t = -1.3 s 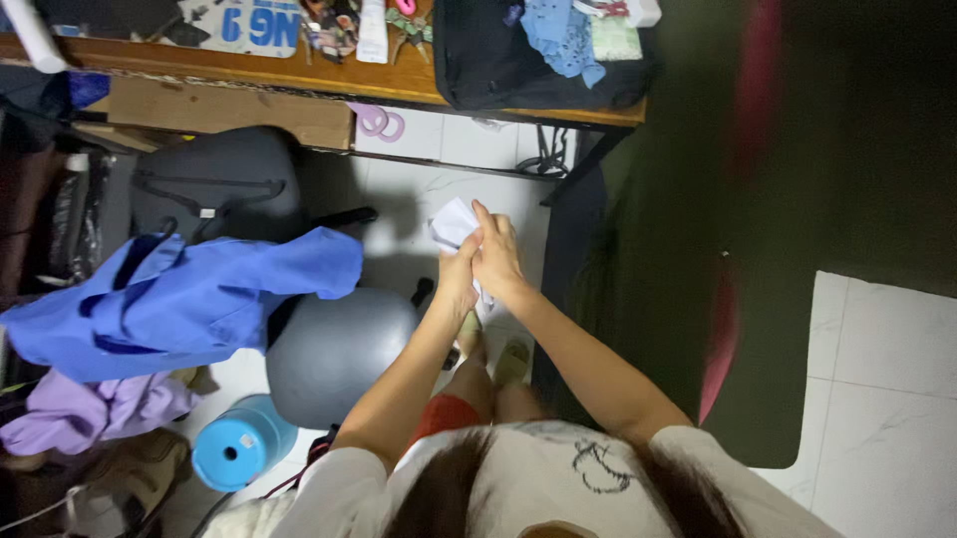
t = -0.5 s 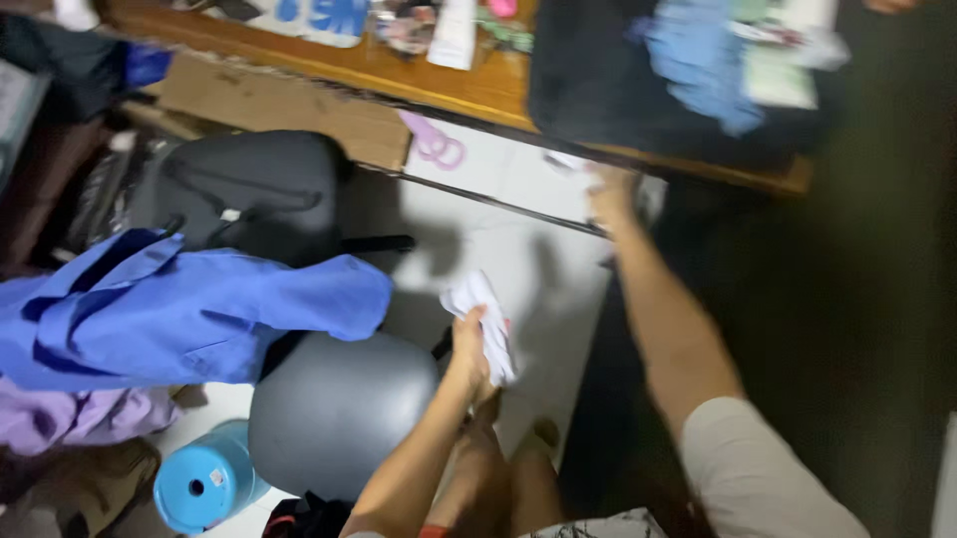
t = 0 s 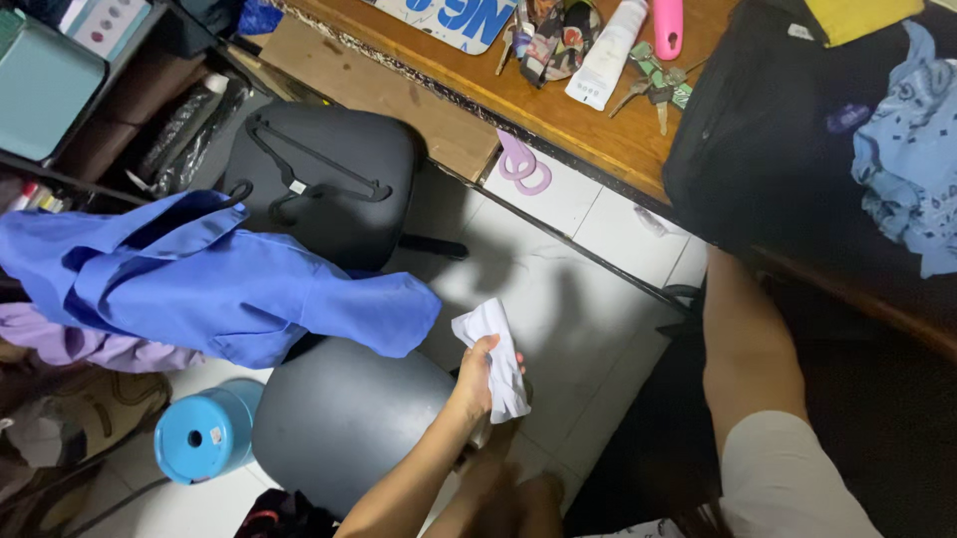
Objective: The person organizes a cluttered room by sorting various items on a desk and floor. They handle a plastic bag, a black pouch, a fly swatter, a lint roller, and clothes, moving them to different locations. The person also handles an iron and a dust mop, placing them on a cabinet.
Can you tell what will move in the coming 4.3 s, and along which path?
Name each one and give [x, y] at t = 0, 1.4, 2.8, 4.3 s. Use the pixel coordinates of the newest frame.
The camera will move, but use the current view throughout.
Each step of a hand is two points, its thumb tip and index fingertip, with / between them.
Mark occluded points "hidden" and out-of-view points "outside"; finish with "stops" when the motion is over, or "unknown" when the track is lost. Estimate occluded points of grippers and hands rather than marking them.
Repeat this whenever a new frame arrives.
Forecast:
folded white paper: [495, 356] [600, 255] outside outside
clear plastic bag with red and white contents: hidden [650, 256] outside outside
left hand: [494, 337]/[505, 340] [611, 253]/[610, 237] outside outside
right hand: [731, 199]/[735, 186] [578, 313]/[572, 296] outside unknown

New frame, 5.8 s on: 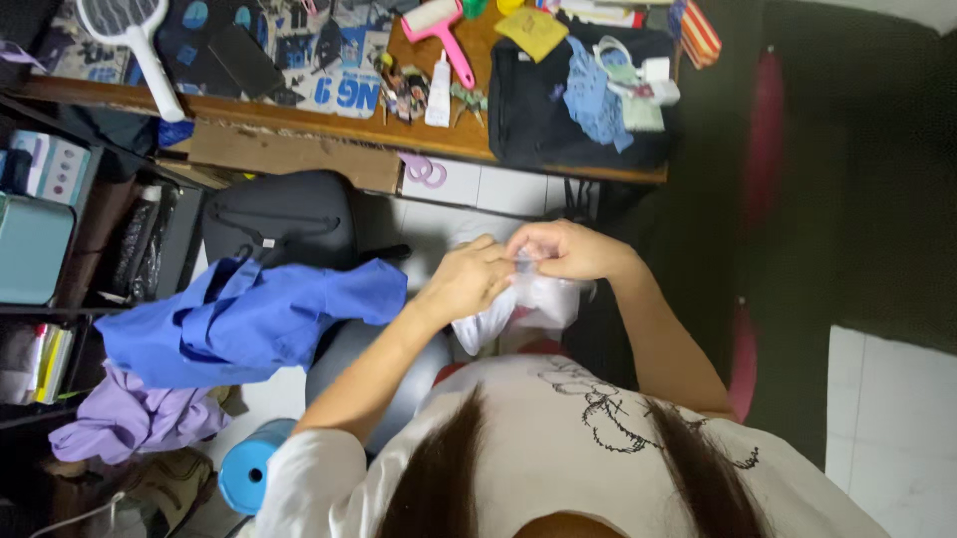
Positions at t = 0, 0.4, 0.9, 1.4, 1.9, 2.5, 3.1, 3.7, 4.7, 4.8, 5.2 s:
clear plastic bag with red and white contents: [516, 296] [498, 207] [508, 197] [511, 217] [531, 249] [527, 278] [548, 207] hidden hidden hidden hidden
small purple item: hidden hidden [544, 74] [529, 172] hidden hidden hidden hidden hidden hidden hidden
black fabric pouch: [568, 108] [568, 108] [568, 108] [568, 108] [568, 108] [568, 108] [568, 108] [568, 108] [544, 82] [536, 85] [518, 75]
yellow packet: [531, 31] [531, 31] [531, 31] [531, 31] [531, 31] [531, 31] [531, 31] [531, 31] [661, 86] [659, 86] [624, 74]
light blue patterned cloth: [594, 102] [594, 102] [594, 102] [594, 102] [594, 102] [594, 102] [594, 102] [594, 102] [572, 69] [561, 78] [561, 57]
green and white cotton bud pack: [643, 114] [643, 114] [643, 114] [643, 114] [643, 114] [643, 114] [643, 114] [643, 114] [620, 98] [608, 104] hidden
white charger with cable: [649, 78] [649, 78] [649, 78] [649, 78] [649, 78] [649, 78] [649, 78] [649, 78] [618, 78] [612, 82] [600, 94]
left hand: [511, 284]/[509, 276] [493, 221]/[488, 212] [506, 192]/[501, 183] [524, 211]/[524, 199] [529, 239]/[525, 227] [523, 229]/[518, 233] [490, 257]/[484, 240] [495, 173]/[487, 155] [498, 71]/[505, 69] [525, 92]/[513, 85] [537, 77]/[529, 67]
right hand: [534, 272]/[510, 255] [558, 98]/[549, 90] [533, 83]/[536, 67] [520, 185]/[518, 167] [550, 215]/[532, 194] [529, 249]/[535, 248] [579, 180]/[569, 179] [552, 199]/[544, 194] [672, 94]/[690, 77] [667, 92]/[685, 77] [635, 78]/[649, 54]

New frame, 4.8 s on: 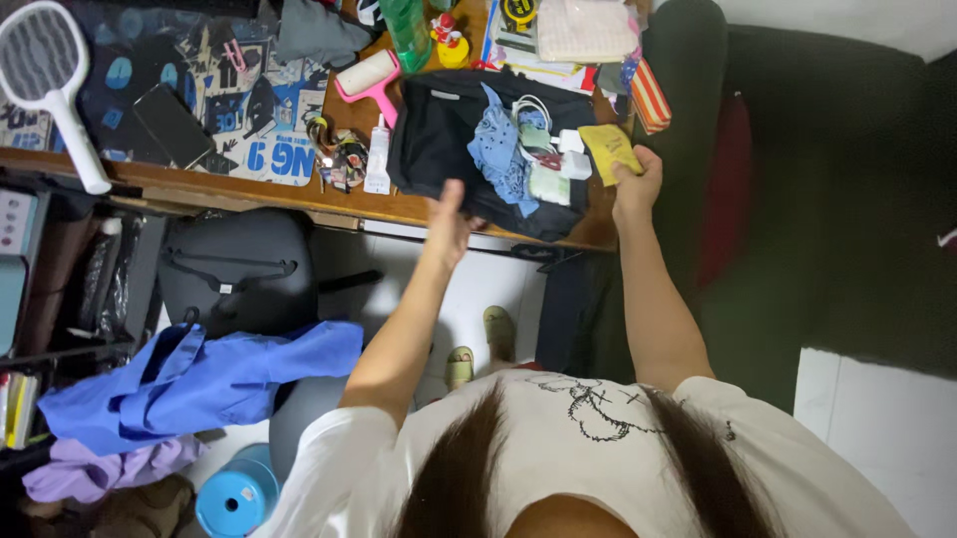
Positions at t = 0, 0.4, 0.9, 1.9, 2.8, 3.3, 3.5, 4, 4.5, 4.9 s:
black fabric pouch: [478, 152] [461, 143] [459, 143] [546, 120] [276, 334] [372, 399] [377, 353] [343, 242] stops
yellow packet: [610, 152] [573, 137] [578, 151] [584, 188] [582, 193] [582, 193] [582, 193] [582, 193] [582, 193] hidden
light blue patterned cloth: [501, 152] [501, 130] [502, 126] [607, 107] [584, 118] stops
white charger with cable: [561, 146] [550, 156] [548, 166] hidden hidden hidden hidden hidden hidden hidden
left hand: [452, 186]/[443, 172] [468, 165]/[459, 153] [462, 157]/[449, 139] [479, 42]/[479, 36] [296, 363]/[284, 350] [357, 372]/[350, 366] [374, 331]/[362, 318] [366, 278]/[355, 263] [408, 357]/[408, 349] [359, 334]/[356, 326]
right hand: [616, 162]/[636, 146] [583, 145]/[599, 119] [575, 169]/[587, 153] [589, 178]/[594, 175] [433, 305]/[422, 304] [471, 380]/[475, 350] [476, 346]/[476, 323] [456, 247]/[474, 230] [460, 289]/[460, 285] [471, 138]/[460, 130]

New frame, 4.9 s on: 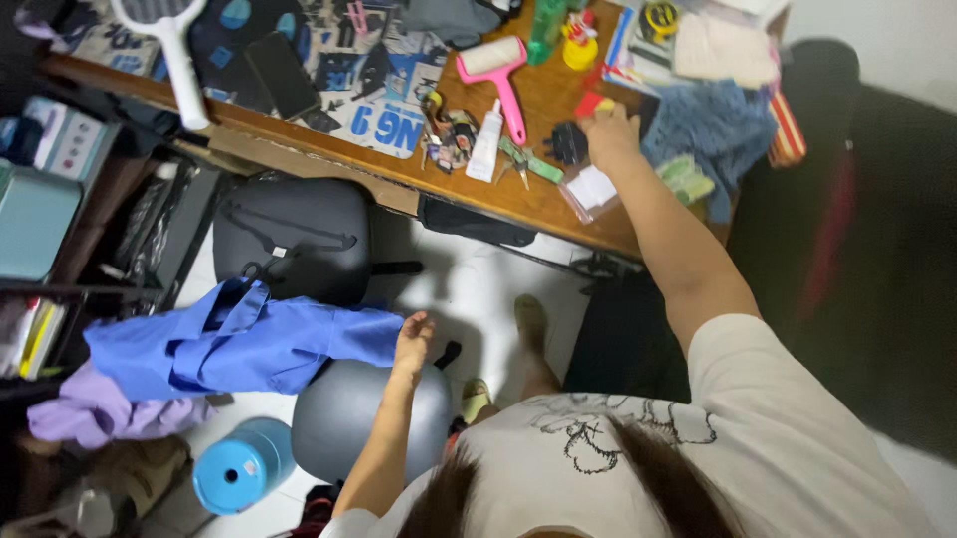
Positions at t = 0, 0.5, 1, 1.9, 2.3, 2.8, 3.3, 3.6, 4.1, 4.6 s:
black folded tripod: [586, 140] [541, 180] [479, 189] [90, 68] outside outside outside outside outside hidden
left hand: [433, 319]/[428, 310] [494, 198]/[530, 201] [495, 180]/[469, 180] [144, 78]/[125, 77] outside [59, 35]/[57, 30] [103, 4]/[89, 3] [103, 1]/[92, 6] [83, 15]/[84, 14] [229, 11]/[220, 2]
right hand: [595, 136]/[584, 126] [552, 210]/[530, 191] [535, 197]/[510, 186] [251, 62]/[253, 46] [284, 16]/[271, 4] [272, 10]/outside [274, 10]/[262, 2] [271, 7]/outside [277, 11]/[263, 1] outside/[223, 19]

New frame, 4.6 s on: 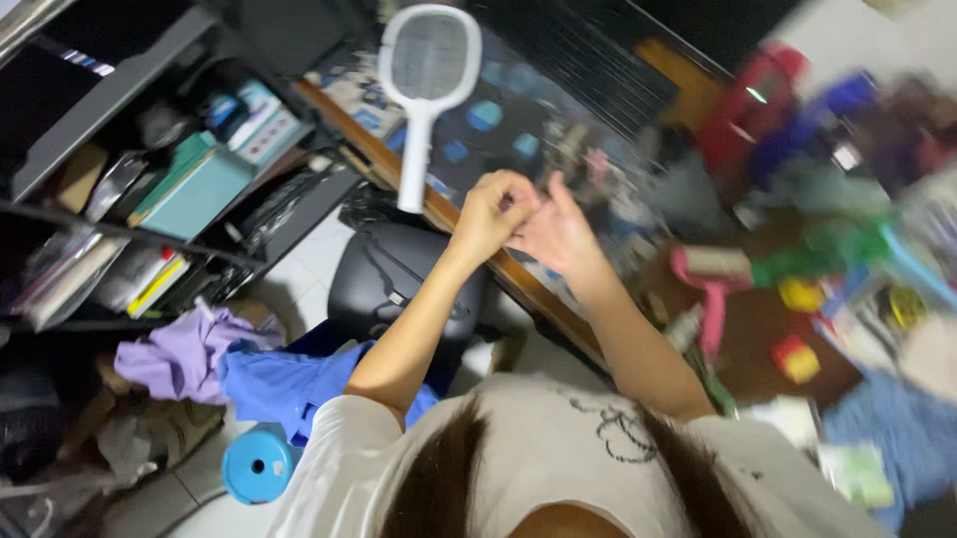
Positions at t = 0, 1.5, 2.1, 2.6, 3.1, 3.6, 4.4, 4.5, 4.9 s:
clear plastic bag with red and white contents: hidden [693, 456] [706, 472] [724, 487] [714, 479] [717, 483] [718, 535] stops
keys with green strap: [715, 392] [715, 392] [715, 392] [715, 392] [715, 392] [715, 392] [712, 402] [733, 433] [911, 444]
left hand: [531, 204]/[526, 194] outside [666, 515]/[671, 492] [701, 486]/[701, 474] [695, 479]/[702, 453] [719, 507]/[724, 485] [572, 526]/[576, 495] [650, 496]/[658, 470] [913, 443]/[912, 429]
right hand: [556, 177]/[510, 192] [744, 483]/[748, 479] [714, 474]/[713, 471] [696, 489]/[695, 492] [725, 479]/[731, 477] [726, 505]/[737, 504] [725, 410]/[729, 409] [750, 426]/[759, 426] [928, 436]/[932, 434]

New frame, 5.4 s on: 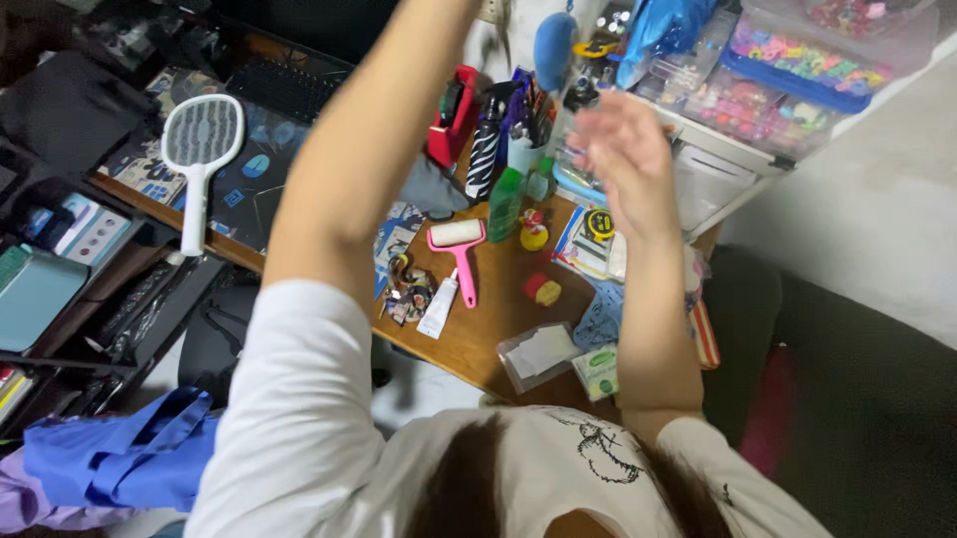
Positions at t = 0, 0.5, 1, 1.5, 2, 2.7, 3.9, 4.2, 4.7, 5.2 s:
large green plastic bottle: [505, 205] [505, 205] [505, 205] [505, 205] [513, 197] [533, 184] stops
yellow and red clown duck toy: [532, 230] [532, 230] [532, 230] [532, 231] [553, 213] stops
red and yellow toy fries: [541, 288] [541, 288] [541, 288] [541, 288] [541, 288] [541, 288] [693, 287] [688, 258] [647, 258] [647, 258]
red and cream striped pouch: [704, 335] [704, 335] [704, 335] [704, 335] [704, 335] [704, 335] [704, 335] [704, 335] [704, 335] [760, 328]
left hand: [530, 54]/[527, 50] [549, 97]/[551, 90] [519, 187]/[524, 174] [469, 304]/[468, 291] [516, 213]/[507, 180] [516, 196]/[514, 162] [603, 290]/[606, 278] [618, 266]/[618, 253] [533, 319]/[533, 305] [501, 367]/[502, 353]
right hand: [595, 146]/[606, 100] [616, 214]/[616, 191] [625, 261]/[627, 251] [524, 220]/[536, 211] [559, 210]/[553, 208] [563, 253]/[561, 242] [697, 285]/[701, 272] [695, 257]/[698, 246] [728, 340]/[741, 330] [750, 352]/[782, 349]

